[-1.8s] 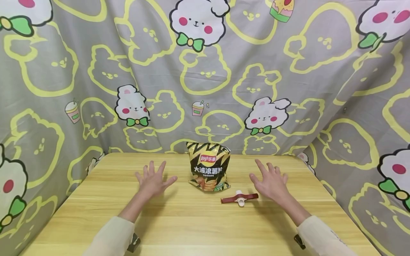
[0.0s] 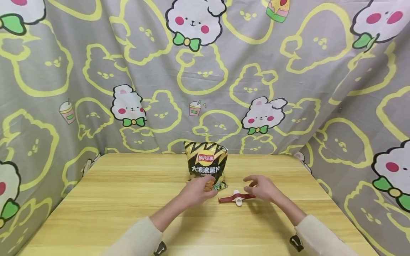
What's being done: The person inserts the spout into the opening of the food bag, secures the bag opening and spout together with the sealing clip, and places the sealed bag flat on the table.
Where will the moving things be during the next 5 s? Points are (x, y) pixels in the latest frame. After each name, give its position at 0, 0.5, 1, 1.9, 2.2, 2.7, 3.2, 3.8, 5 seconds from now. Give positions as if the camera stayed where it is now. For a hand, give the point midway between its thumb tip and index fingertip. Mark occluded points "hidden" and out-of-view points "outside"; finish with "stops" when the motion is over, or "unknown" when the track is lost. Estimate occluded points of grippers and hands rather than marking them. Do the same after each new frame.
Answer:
dark red sealing clip: (237, 197) (237, 197) (237, 197) (238, 197) (237, 197) (234, 197) (226, 197) (221, 196) (222, 197)
white plastic spout: (238, 200) (238, 200) (238, 200) (238, 199) (238, 200) (234, 199) (227, 198) (221, 197) (223, 197)
left hand: (217, 187) (222, 191) (225, 192) (228, 195) (228, 196) (225, 200) (213, 201) (205, 200) (206, 198)
right hand: (245, 187) (244, 190) (244, 194) (247, 200) (246, 201) (243, 200) (235, 199) (229, 198) (229, 200)

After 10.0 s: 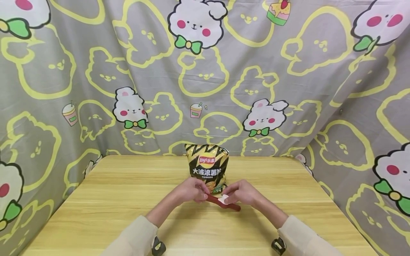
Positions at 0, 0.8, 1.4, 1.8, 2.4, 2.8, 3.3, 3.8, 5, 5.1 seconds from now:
dark red sealing clip: (223, 204) (223, 204) (222, 203) (222, 204) (219, 207) (218, 211) stops
white plastic spout: (224, 199) (223, 199) (223, 198) (222, 199) (226, 194) (229, 192) (230, 191) (229, 189) (233, 172) (234, 168)
left hand: (207, 198) (208, 199) (206, 198) (206, 201) (201, 207) (199, 209) (201, 200) (205, 168) (210, 147) (209, 147)
right hand: (224, 201) (223, 199) (224, 199) (224, 199) (227, 193) (229, 191) (230, 190) (230, 187) (235, 170) (235, 166)

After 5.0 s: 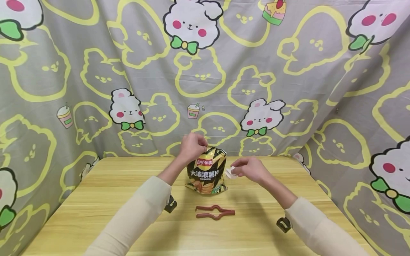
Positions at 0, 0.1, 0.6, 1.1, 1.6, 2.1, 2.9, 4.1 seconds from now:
white plastic spout: (231, 173) (231, 168) (232, 153) (228, 146) (225, 147) (223, 149) (224, 151) (221, 152)
right hand: (232, 171) (233, 167) (235, 151) (231, 144) (228, 145) (227, 146) (227, 150) (222, 152)

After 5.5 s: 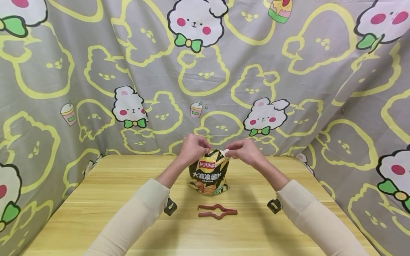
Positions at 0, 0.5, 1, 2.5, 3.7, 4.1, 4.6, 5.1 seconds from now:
dark red sealing clip: (218, 211) (218, 211) (218, 211) (218, 211) (221, 210) (222, 209) (223, 202) (223, 188)
right hand: (226, 152) (226, 152) (233, 159) (226, 215) (231, 215) (232, 214) (233, 208) (234, 194)

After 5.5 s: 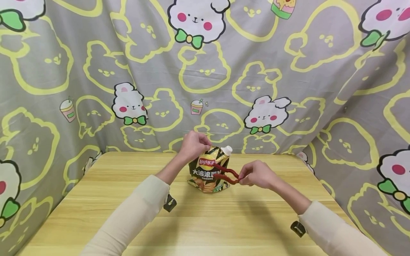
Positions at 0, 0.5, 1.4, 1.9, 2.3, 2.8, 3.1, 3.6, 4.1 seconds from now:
dark red sealing clip: (231, 176) (245, 171) (243, 164) (233, 158) (227, 154) stops
right hand: (241, 183) (254, 178) (251, 172) (241, 166) (235, 164) (234, 161) stops

